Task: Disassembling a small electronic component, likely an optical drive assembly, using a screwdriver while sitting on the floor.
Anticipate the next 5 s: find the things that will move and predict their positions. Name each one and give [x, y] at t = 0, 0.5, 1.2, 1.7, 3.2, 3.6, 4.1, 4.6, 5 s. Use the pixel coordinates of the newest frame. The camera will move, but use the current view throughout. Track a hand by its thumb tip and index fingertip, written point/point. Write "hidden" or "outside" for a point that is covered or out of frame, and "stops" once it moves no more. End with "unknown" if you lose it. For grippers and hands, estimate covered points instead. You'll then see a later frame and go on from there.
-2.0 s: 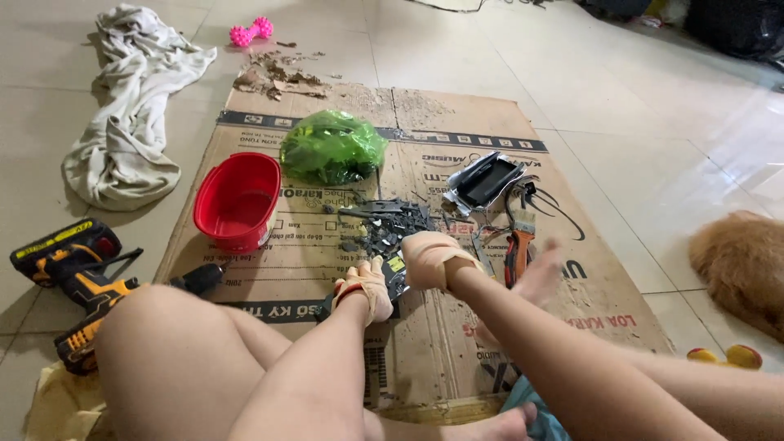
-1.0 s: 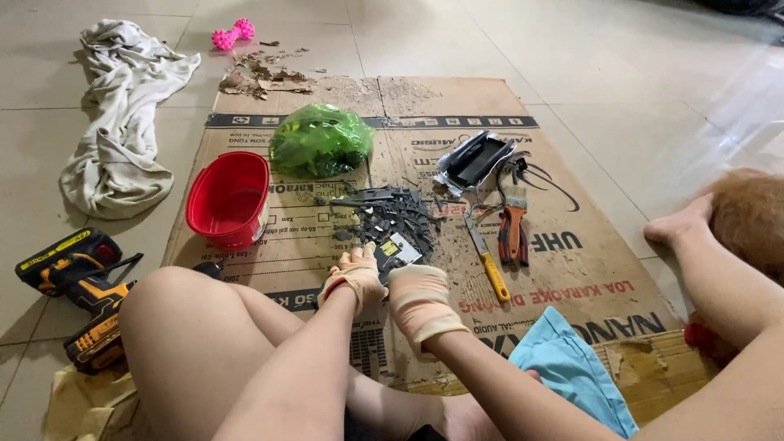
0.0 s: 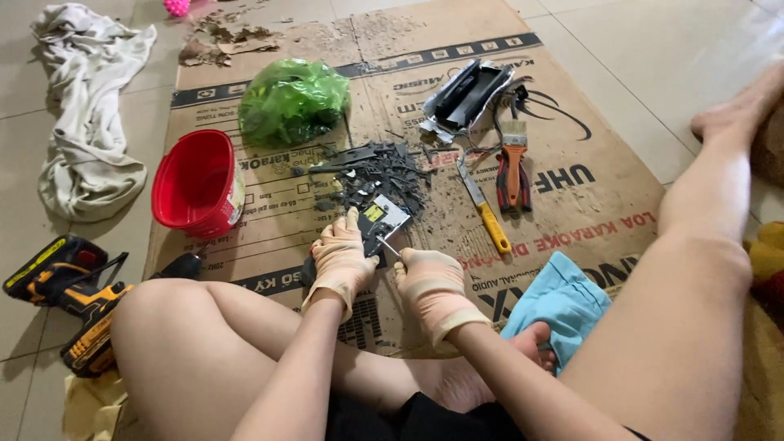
black and silver optical drive assembly: [374, 229] [375, 224] [374, 224] [405, 248] stops
small screwdriver: [394, 251] [396, 253] [400, 256] [451, 273] [449, 278] [444, 279] [448, 273] [433, 279] [431, 277]
left hand: [377, 256]/[349, 209] [379, 254]/[352, 206] [381, 243]/[355, 222] [414, 280]/[392, 235] [420, 278]/[396, 227] stops
right hand: [399, 260]/[403, 264] [398, 263]/[404, 267] [398, 267]/[404, 267] [451, 285]/[454, 271] [455, 286]/[452, 277] [444, 287]/[445, 275] [457, 273]/[453, 276] [436, 292]/[433, 277] [438, 278]/[432, 285]

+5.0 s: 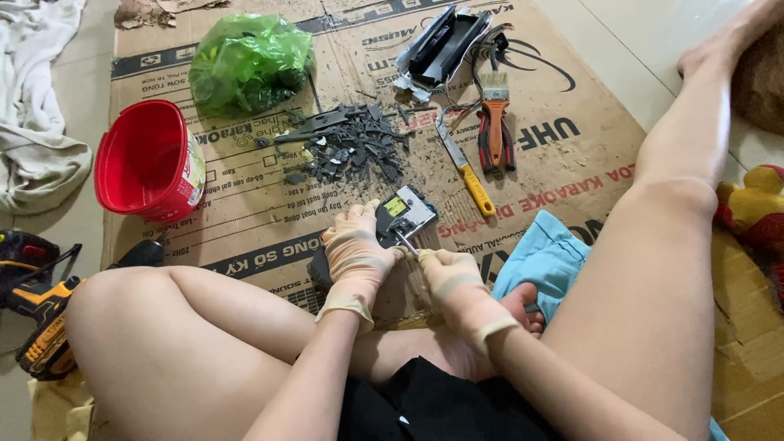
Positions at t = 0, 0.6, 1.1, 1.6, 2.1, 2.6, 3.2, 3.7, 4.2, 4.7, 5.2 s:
left hand: [402, 253]/[373, 200] [397, 228]/[392, 210] [390, 227]/[386, 217] [389, 227]/[386, 218] [390, 226]/[386, 219] [389, 224]/[386, 216] [385, 216]/[379, 206] [389, 223]/[380, 206] [401, 236]/[377, 200] [405, 239]/[378, 199] [404, 247]/[379, 197]
right hand: [420, 253]/[415, 261] [424, 260]/[421, 242] [423, 257]/[421, 242] [421, 258]/[420, 244] [420, 257]/[420, 244] [421, 258]/[421, 243] [422, 257]/[422, 243] [421, 258]/[421, 244] [427, 259]/[428, 245] [425, 265]/[429, 248] [424, 260]/[427, 242]

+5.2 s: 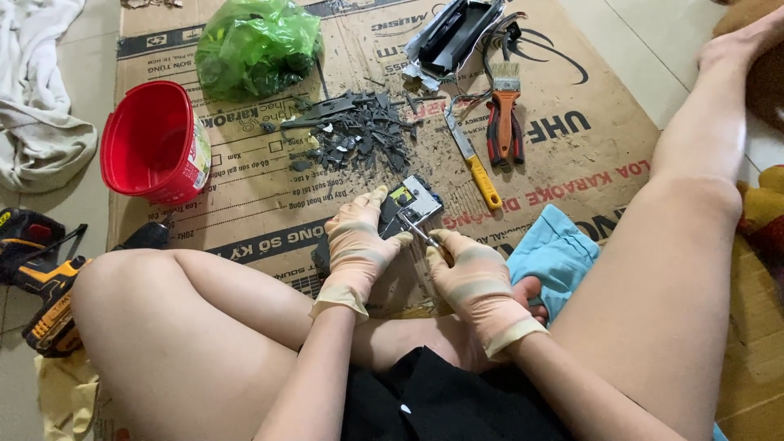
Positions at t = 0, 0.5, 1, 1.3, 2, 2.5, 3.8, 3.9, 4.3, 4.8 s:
right hand: [429, 253]/[433, 234] [430, 255]/[436, 237] [424, 253]/[431, 238] [426, 257]/[437, 255] [433, 257]/[436, 251] [423, 262]/[429, 243] [427, 244]/[429, 237] [427, 247]/[429, 237] [434, 252]/[436, 240] [432, 257]/[437, 247]

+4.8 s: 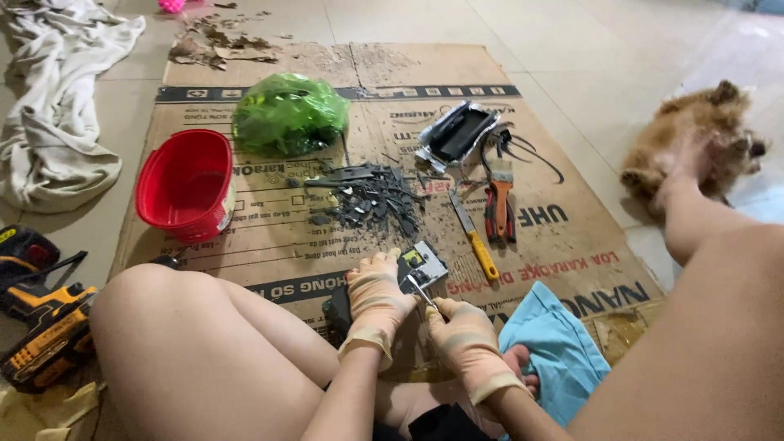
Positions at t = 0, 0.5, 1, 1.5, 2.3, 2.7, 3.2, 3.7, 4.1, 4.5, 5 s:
small screwdriver: [431, 305] [437, 299] [430, 301] [423, 291] [444, 311] [436, 311] [428, 299] [421, 285] [416, 299] stops
right hand: [435, 315]/[437, 306] [434, 303]/[434, 296] [427, 302]/[428, 295] [429, 299]/[422, 307] [443, 323]/[450, 320] [439, 317]/[442, 312] [431, 321]/[435, 316] [422, 283]/[430, 283] [415, 321]/[424, 317] [420, 313]/[427, 316] [428, 312]/[431, 318]

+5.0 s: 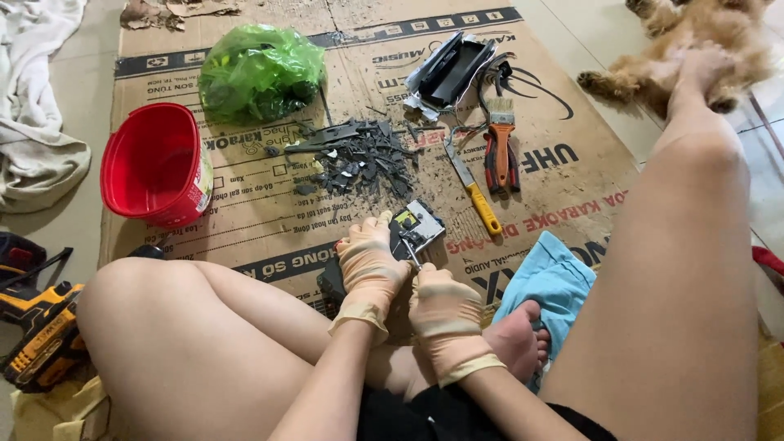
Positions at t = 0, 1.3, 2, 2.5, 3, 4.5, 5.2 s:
small screwdriver: [418, 265] [453, 233] [437, 279] [435, 277] [431, 262] [426, 271] [423, 260]
right hand: [426, 279]/[429, 285] [454, 240]/[459, 244] [440, 285]/[439, 277] [436, 285]/[434, 280] [431, 268]/[432, 274] [428, 273]/[428, 277] [423, 262]/[426, 262]

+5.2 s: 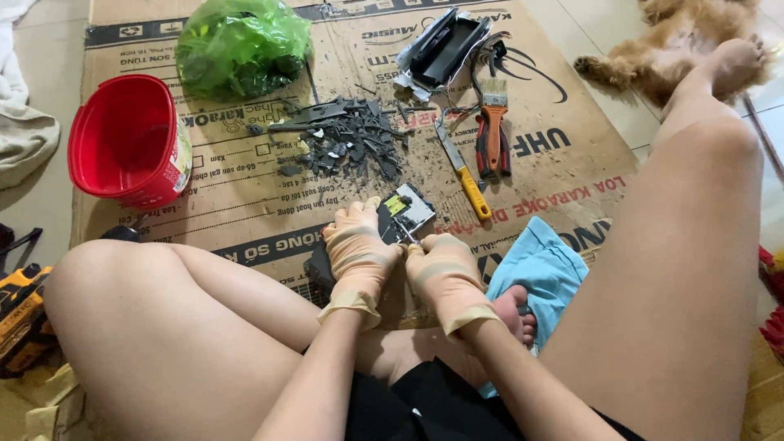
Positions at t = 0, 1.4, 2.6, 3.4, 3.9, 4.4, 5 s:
right hand: [413, 244]/[416, 244] [427, 250]/[427, 253] [416, 244]/[416, 250] [421, 256]/[424, 258] [414, 261]/[423, 263] [421, 255]/[424, 254] [430, 254]/[434, 254]

